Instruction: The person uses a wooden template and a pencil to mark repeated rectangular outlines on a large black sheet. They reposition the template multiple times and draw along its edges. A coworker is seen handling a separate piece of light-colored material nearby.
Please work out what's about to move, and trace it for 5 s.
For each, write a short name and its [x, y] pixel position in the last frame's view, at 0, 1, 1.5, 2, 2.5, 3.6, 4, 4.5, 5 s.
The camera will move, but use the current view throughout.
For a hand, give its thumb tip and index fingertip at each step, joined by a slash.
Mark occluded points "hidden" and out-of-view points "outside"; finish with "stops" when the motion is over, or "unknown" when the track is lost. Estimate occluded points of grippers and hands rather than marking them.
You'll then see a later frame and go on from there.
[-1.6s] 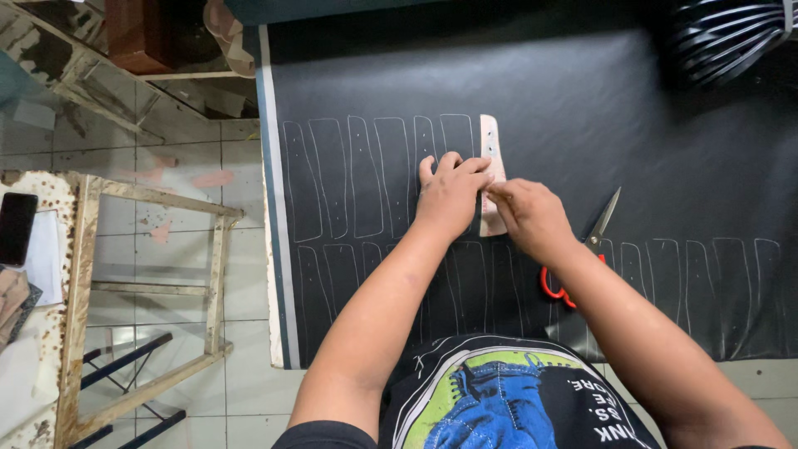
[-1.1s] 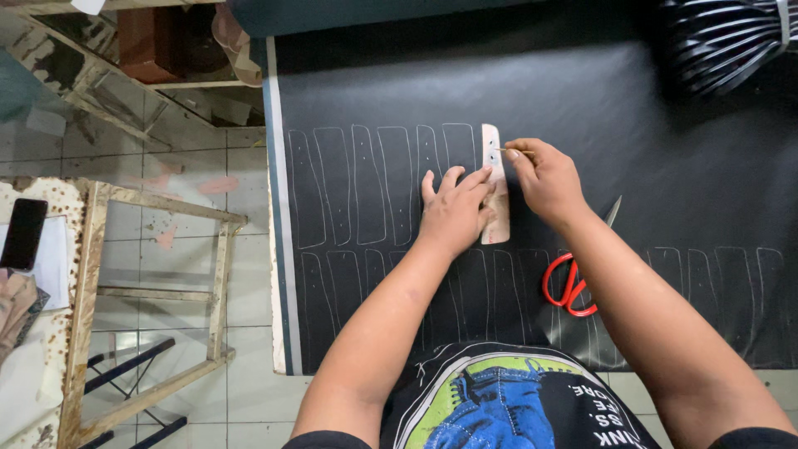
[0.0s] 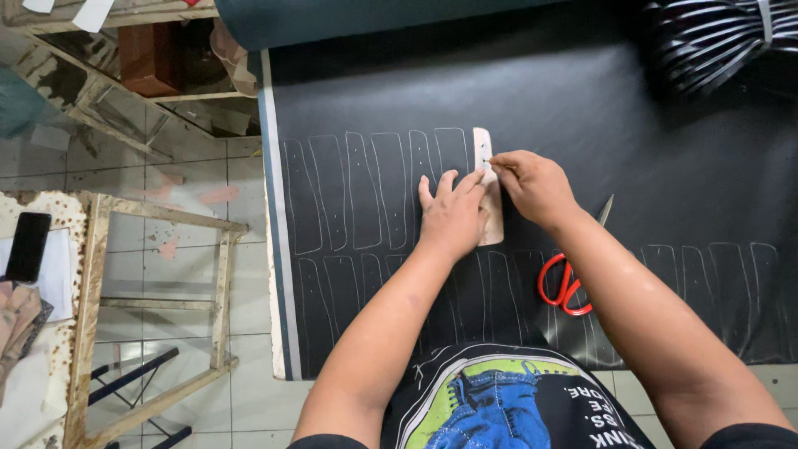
light wooden template: [489, 185] [453, 186] [436, 174] [427, 170] [442, 158] [460, 200] [459, 185] [463, 174] [466, 170]
thin marking pencil: [497, 163] [469, 181] [457, 189] [450, 191] [465, 181] [484, 225] [481, 208] hidden hidden
left hand: [485, 215]/[484, 185] [417, 181]/[416, 176] [428, 213]/[420, 168] [422, 210]/[416, 167] [437, 196]/[432, 153] [455, 238]/[451, 194] [455, 223]/[457, 199] [476, 218]/[458, 191] [477, 212]/[476, 195]
right hand: [498, 168]/[494, 160] [485, 197]/[472, 205] [440, 192]/[452, 186] [439, 200]/[438, 182] [453, 187]/[455, 169] [471, 230]/[472, 210] [470, 215]/[472, 197] [453, 170]/[457, 169] [453, 154]/[458, 153]

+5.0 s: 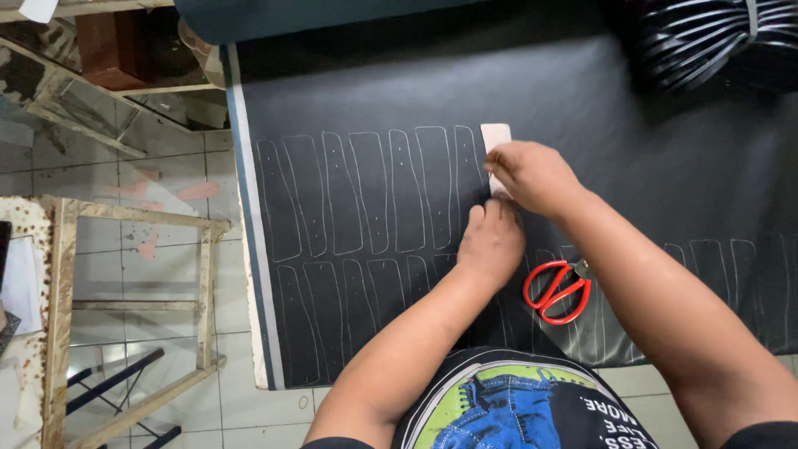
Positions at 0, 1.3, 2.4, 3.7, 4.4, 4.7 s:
light wooden template: [497, 181] [519, 197] [519, 201] [527, 207] [492, 180] [491, 178]
thin marking pencil: hidden [536, 208] [525, 264] [547, 251] [607, 246] [619, 225]
left hand: [512, 228]/[509, 209] [514, 238]/[522, 222] [515, 236]/[523, 213] [520, 224]/[523, 219] [490, 206]/[468, 183] [491, 204]/[469, 183]
right hand: [487, 167]/[491, 164] [542, 214]/[541, 207] [528, 269]/[525, 262] [546, 257]/[544, 248] [599, 249]/[583, 255] [604, 233]/[592, 224]

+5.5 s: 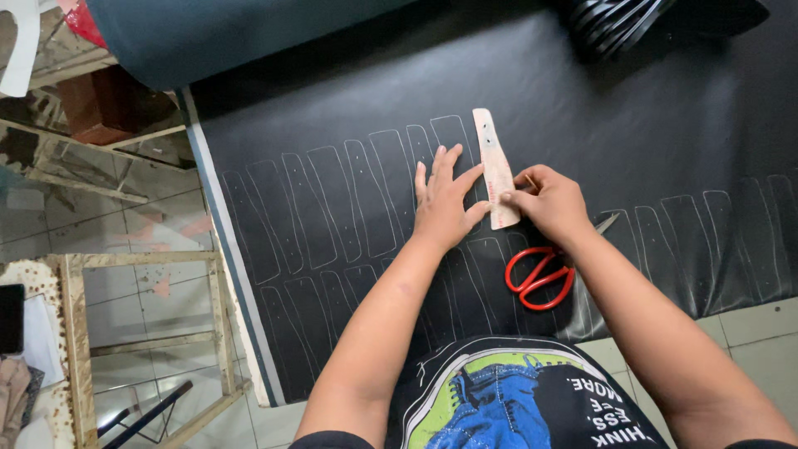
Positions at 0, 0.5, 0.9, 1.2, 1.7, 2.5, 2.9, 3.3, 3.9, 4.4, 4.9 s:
light wooden template: [495, 168] [497, 166] [497, 168] [498, 170] [501, 175] [500, 171] [506, 167] [512, 164] [515, 166] [518, 171] [519, 175]
thin marking pencil: [530, 182] [531, 187] hidden hidden hidden hidden hidden [494, 111] [516, 119] [549, 214] [552, 227]
left hand: [489, 208]/[481, 166] [492, 203]/[483, 163] [493, 206]/[484, 168] [494, 209]/[485, 171] [495, 213]/[487, 174] [516, 223]/[496, 186] [521, 220]/[507, 191] [517, 213]/[519, 197] [520, 211]/[522, 196] [522, 227]/[515, 180] [517, 219]/[513, 185]
right hand: [508, 196]/[518, 185] [515, 194]/[514, 177] [516, 198]/[515, 180] [517, 200]/[516, 183] [518, 205]/[517, 187] [494, 164]/[499, 163] [492, 167]/[499, 164] [493, 107]/[496, 104] [518, 114]/[520, 110] [555, 216]/[555, 208] [555, 230]/[555, 221]

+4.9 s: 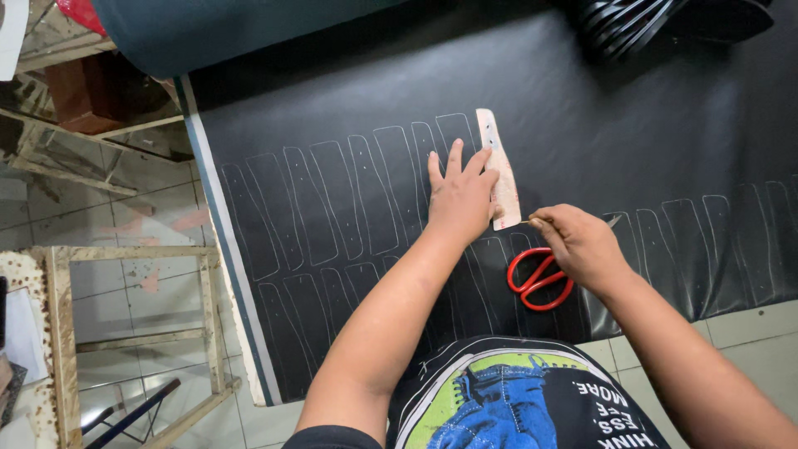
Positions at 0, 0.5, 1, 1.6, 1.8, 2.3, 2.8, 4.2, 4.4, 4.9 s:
light wooden template: [500, 170] [501, 170] [500, 167] [504, 170] [504, 171] [502, 172] [529, 149] [531, 158] stops
thin marking pencil: [531, 222] [511, 229] [502, 176] [505, 127] [511, 131] [535, 137] hidden hidden hidden hidden
left hand: [497, 214]/[494, 179] [493, 196]/[496, 178] [491, 188]/[494, 177] [499, 205]/[495, 181] [502, 207]/[496, 179] [503, 204]/[490, 161] [504, 201]/[486, 154] [534, 204]/[519, 156] stops
right hand: [533, 224]/[534, 216] [510, 236]/[508, 228] [506, 175]/[509, 170] [510, 127]/[510, 121] [517, 132]/[517, 127] [536, 134]/[533, 137] [545, 159]/[547, 153] [550, 190]/[546, 151] stops

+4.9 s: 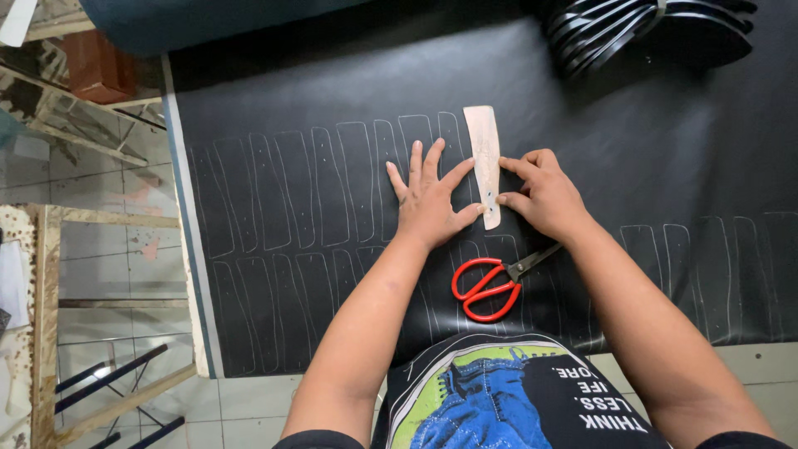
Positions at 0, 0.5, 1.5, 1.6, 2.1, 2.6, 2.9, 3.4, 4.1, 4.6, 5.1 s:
light wooden template: [485, 166] [488, 164] [495, 163] [495, 162] [500, 154] [504, 157] stops
thin marking pencil: hidden hidden hidden hidden hidden [514, 99] [522, 161] [525, 218] [511, 210] [519, 183] [524, 196]
left hand: [481, 212]/[471, 162] [486, 210]/[476, 161] [509, 216]/[489, 181] [514, 208]/[499, 184] [512, 202]/[507, 192] [500, 197]/[507, 177] [500, 207]/[507, 179] [504, 210]/[506, 181] [496, 184]/[502, 185] [496, 180]/[499, 179] [495, 181]/[498, 179]
right hand: [500, 200]/[502, 161] [504, 199]/[505, 159] [474, 163]/[484, 160] [473, 163]/[484, 160] [474, 91]/[480, 88] [515, 94]/[521, 91] [526, 163]/[532, 156] [526, 225]/[528, 218] [509, 219]/[513, 212] [522, 179]/[526, 177] [524, 195]/[527, 191]

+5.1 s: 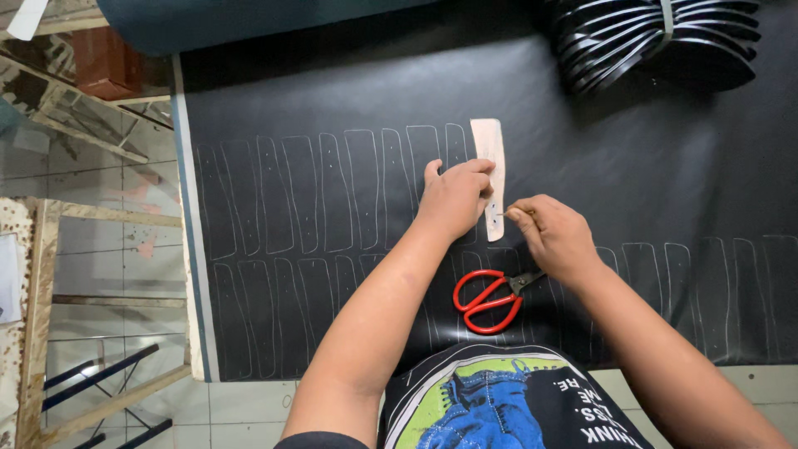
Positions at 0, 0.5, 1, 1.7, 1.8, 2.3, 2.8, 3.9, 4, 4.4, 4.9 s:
light wooden template: [493, 178] [489, 177] [480, 156] [524, 185] stops
thin marking pencil: [511, 213] [539, 210] [563, 189] [559, 202] [561, 203] [561, 205] [560, 204] [556, 210] [555, 210] hidden hidden
left hand: [485, 198]/[487, 195] [503, 204]/[482, 171] [455, 170]/[457, 166] [512, 221]/[510, 184] [513, 220]/[512, 183] [513, 220]/[512, 183] [513, 219]/[512, 182] [514, 222]/[513, 184] [514, 220]/[509, 184] [533, 233]/[516, 197] [532, 233]/[526, 220]
right hand: [512, 213]/[514, 209] [543, 211]/[540, 216] [564, 186]/[549, 189] [534, 210]/[543, 204] [535, 210]/[542, 204] [536, 208]/[540, 204] [534, 207]/[544, 199] [535, 212]/[541, 191] [535, 212]/[541, 190] [533, 172]/[530, 167] [512, 151]/[521, 151]

